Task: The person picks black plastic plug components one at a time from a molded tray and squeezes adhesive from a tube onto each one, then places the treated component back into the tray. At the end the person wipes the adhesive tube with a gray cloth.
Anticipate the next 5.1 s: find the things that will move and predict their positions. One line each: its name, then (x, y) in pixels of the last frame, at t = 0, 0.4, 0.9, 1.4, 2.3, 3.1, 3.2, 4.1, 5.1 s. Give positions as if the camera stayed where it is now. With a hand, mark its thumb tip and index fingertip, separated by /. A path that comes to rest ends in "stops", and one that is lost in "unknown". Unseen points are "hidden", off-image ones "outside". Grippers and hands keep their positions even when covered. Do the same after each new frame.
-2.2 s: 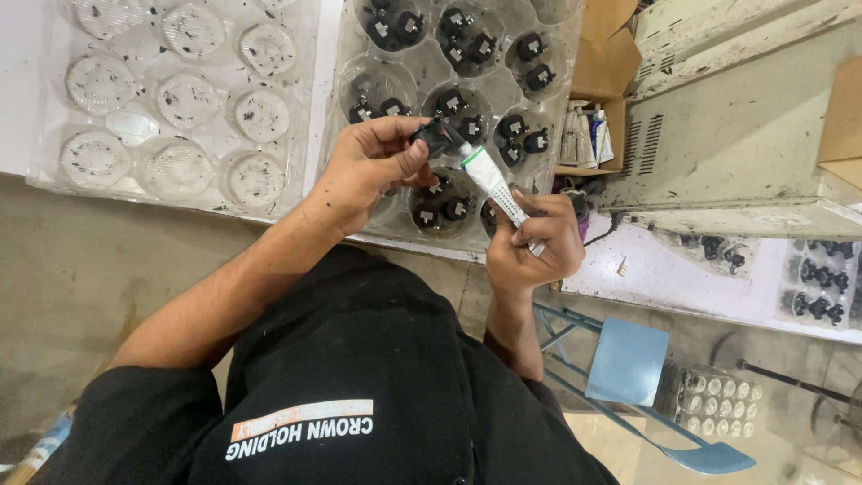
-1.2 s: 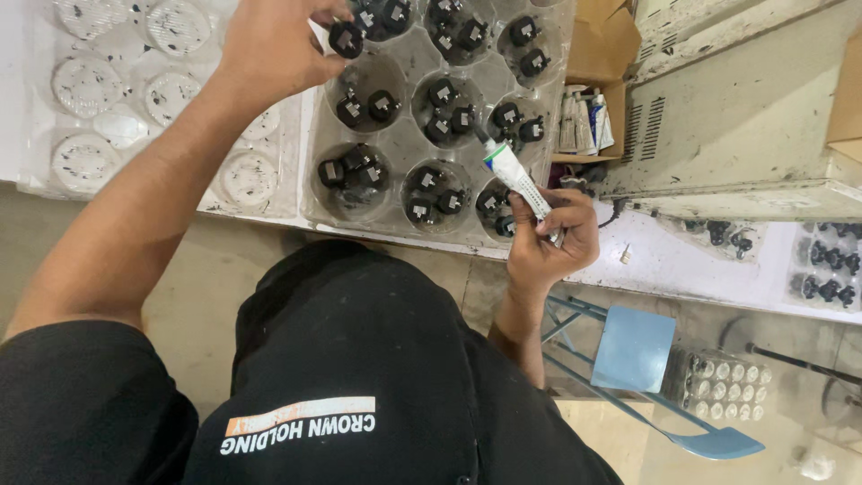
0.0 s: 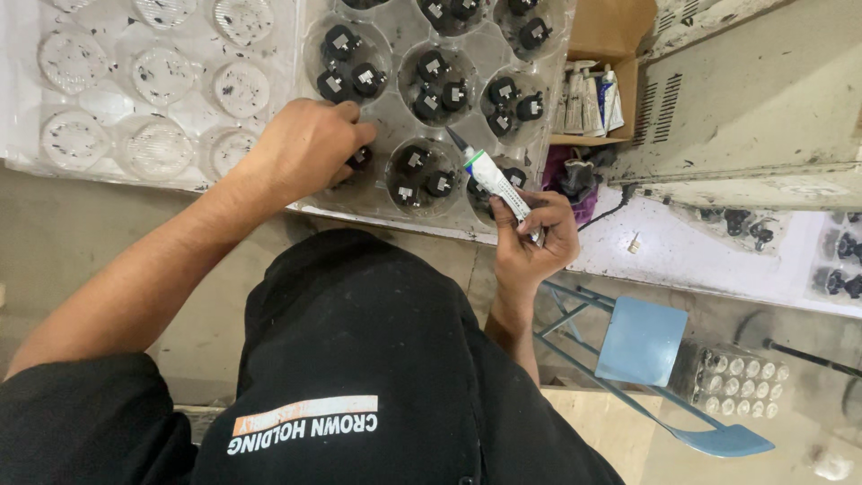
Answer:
white adhesive tube: (500, 187) (576, 199) (568, 191) (555, 212) (559, 223) (586, 224) (584, 223) (627, 219) (583, 217)
black plastic plug component: (358, 156) (369, 139) (466, 123) (492, 139) (501, 159) (532, 181) (532, 182) (475, 170) (396, 192)
left hand: (345, 173)/(358, 140) (364, 161)/(375, 135) (467, 151)/(468, 96) (489, 165)/(499, 118) (500, 179)/(509, 133) (515, 187)/(528, 160) (515, 186)/(527, 159) (469, 180)/(460, 139) (385, 198)/(388, 169)
right hand: (496, 198)/(525, 223) (573, 217)/(595, 241) (564, 205)/(600, 230) (554, 219)/(585, 254) (572, 231)/(592, 267) (588, 230)/(615, 273) (586, 230)/(613, 272) (622, 234)/(654, 263) (581, 229)/(612, 260)

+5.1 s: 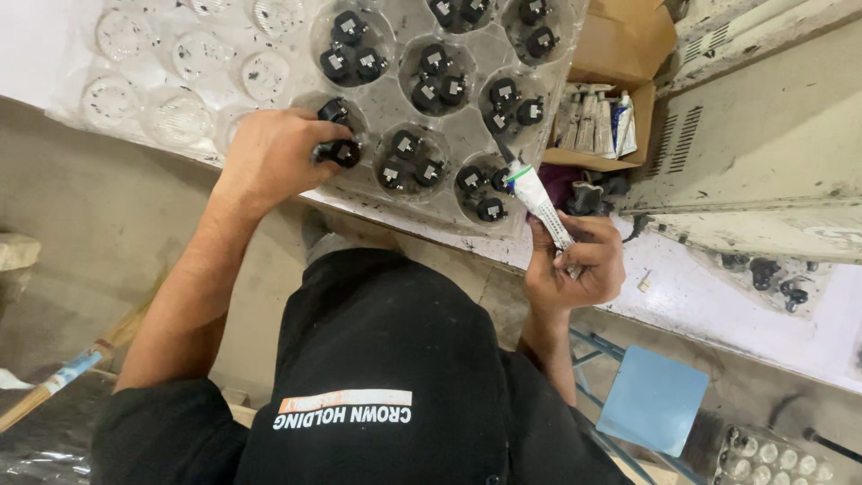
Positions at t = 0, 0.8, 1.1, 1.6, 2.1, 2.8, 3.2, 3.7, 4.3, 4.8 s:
white adhesive tube: (537, 202) (529, 216) (555, 212) (521, 205) (510, 194) (512, 198) (514, 198) (531, 190) (521, 200) (518, 200)
black plastic plug component: hidden (300, 136) (298, 103) (431, 137) (449, 120) (459, 129) (462, 128) (462, 129) (471, 155) (455, 154)
left hand: (338, 166)/(345, 136) (301, 148)/(290, 119) (303, 118)/(272, 95) (448, 160)/(433, 104) (443, 140)/(453, 92) (454, 154)/(463, 103) (456, 151)/(466, 101) (455, 144)/(463, 108) (455, 155)/(471, 135) (432, 147)/(445, 124)
right hand: (534, 214)/(567, 255) (527, 230)/(558, 267) (554, 226)/(583, 258) (526, 228)/(565, 257) (509, 204)/(541, 239) (523, 207)/(549, 251) (525, 209)/(547, 249) (529, 199)/(558, 242) (529, 212)/(554, 255) (528, 214)/(553, 253)

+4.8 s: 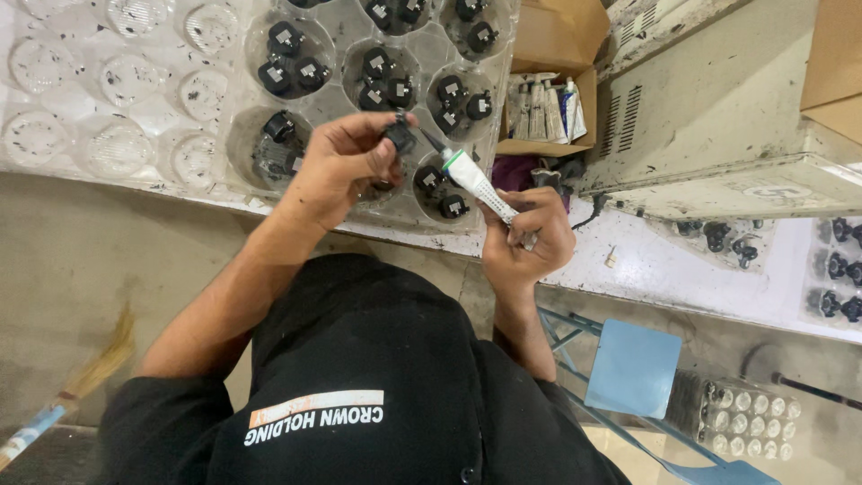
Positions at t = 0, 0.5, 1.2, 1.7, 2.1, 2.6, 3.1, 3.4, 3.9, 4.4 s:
white adhesive tube: (477, 186) (498, 179) (492, 184) (487, 176) (491, 137) (490, 164) (485, 167) (487, 169) (492, 169) (497, 172)
black plastic plug component: (399, 137) (255, 142) (260, 158) stops
black plastic plug component: (279, 127) (279, 127) (289, 127) (318, 70) (379, 54) (415, 86) (421, 97) (421, 97) (429, 101) (443, 124)
left hand: (387, 143)/(396, 119) (259, 156)/(238, 131) (294, 133)/(275, 100) (308, 61)/(321, 50) (401, 75)/(395, 20) (421, 113)/(421, 59) (428, 127)/(433, 70) (427, 126)/(434, 68) (431, 125)/(435, 78) (430, 134)/(450, 112)
right hand: (488, 199)/(516, 233) (496, 192)/(530, 222) (493, 197)/(522, 226) (490, 191)/(524, 201) (491, 161)/(533, 177) (496, 177)/(530, 217) (491, 175)/(527, 226) (493, 179)/(528, 228) (503, 180)/(532, 228) (511, 187)/(534, 231)

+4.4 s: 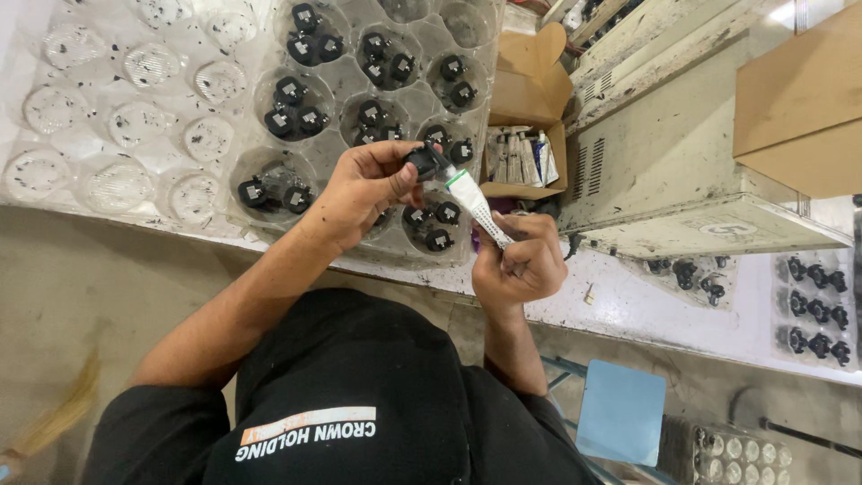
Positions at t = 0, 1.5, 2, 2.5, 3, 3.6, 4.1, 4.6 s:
white adhesive tube: (474, 205) (478, 218) (418, 217) (414, 306) (530, 451) outside (637, 444) (676, 343)
gray cloth: (524, 218) (524, 218) (524, 218) (524, 218) (524, 218) (524, 218) (524, 218) (565, 233)
black plastic plug component: (424, 162) (289, 137) (250, 165) (267, 179) (290, 197) hidden hidden hidden
left hand: (412, 171)/(431, 153) (277, 153)/(284, 124) (223, 158)/(252, 154) (288, 194)/(305, 169) (463, 363)/(490, 331) (527, 331)/(548, 304) (561, 251)/(583, 224) (567, 222)/(582, 207)
right hand: (488, 219)/(510, 259) (476, 229)/(506, 258) (417, 229)/(441, 263) (411, 317)/(415, 355) (526, 459)/outside outside (635, 452)/(649, 484) (674, 348)/(693, 373)

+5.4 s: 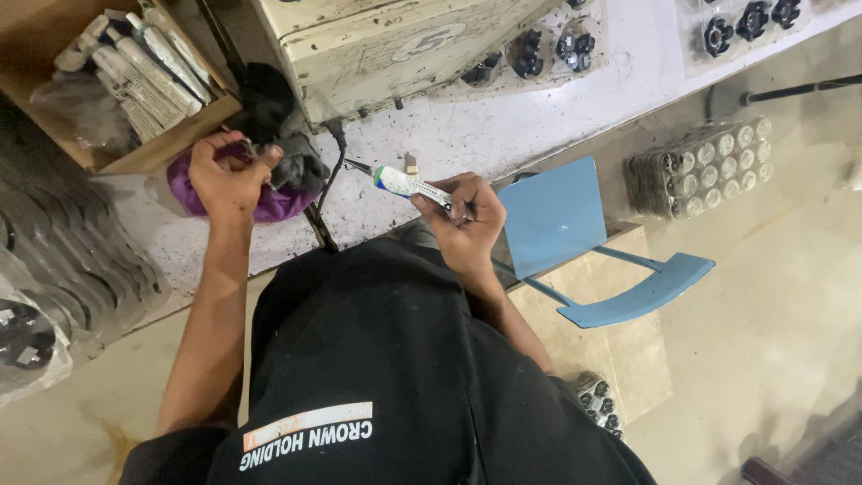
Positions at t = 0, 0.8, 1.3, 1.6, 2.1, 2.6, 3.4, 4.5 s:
white adhesive tube: (411, 187) (395, 178) (368, 159) (363, 155) (357, 164) (348, 166) (368, 167) hidden
gray cloth: (294, 162) (304, 163) (335, 147) (346, 142) (340, 141) (330, 143) (348, 143) (387, 169)
left hand: (277, 137)/(242, 121) (266, 155)/(280, 124) (296, 143)/(290, 141) (299, 142)/(296, 143) (306, 137)/(307, 127) (287, 142)/(280, 140) (295, 134)/(298, 127) (352, 190)/(352, 196)
right hand: (420, 198)/(455, 212) (405, 185)/(439, 192) (378, 163)/(411, 169) (375, 161)/(407, 162) (367, 167)/(395, 162) (388, 184)/(390, 149) (423, 177)/(412, 172) (411, 167)/(407, 162)

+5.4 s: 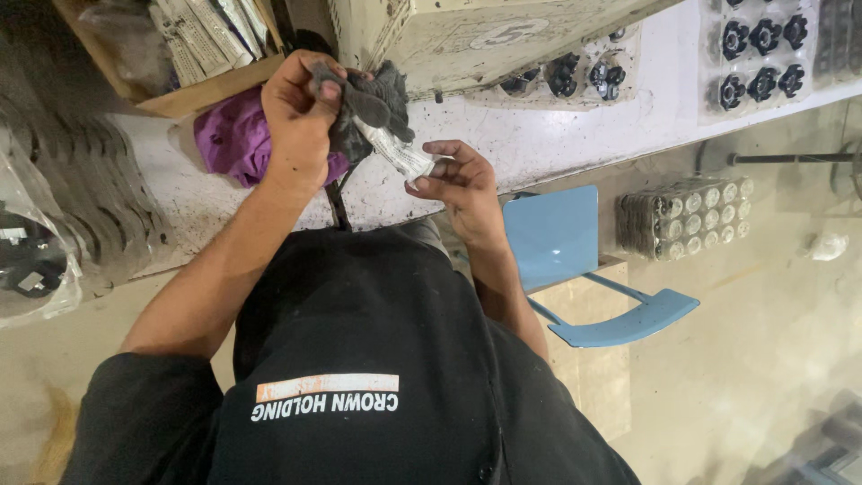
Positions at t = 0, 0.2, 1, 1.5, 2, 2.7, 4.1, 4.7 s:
white adhesive tube: (391, 147) (381, 150) (377, 166) (380, 179) (383, 176) (393, 180) (396, 192) (396, 194)
gray cloth: (366, 110) (359, 113) (354, 121) (361, 134) (356, 131) (369, 142) (376, 154) (377, 150)
left hand: (342, 70)/(338, 69) (331, 68)/(335, 70) (323, 83)/(326, 82) (337, 104)/(342, 100) (329, 94)/(336, 94) (345, 110)/(348, 107) (354, 124)/(361, 119) (351, 115)/(358, 113)
right hand: (422, 183)/(427, 151) (412, 188)/(413, 158) (408, 196)/(412, 198) (390, 208)/(391, 213) (403, 189)/(394, 206) (400, 202)/(401, 214) (401, 204)/(401, 217) (408, 197)/(398, 216)

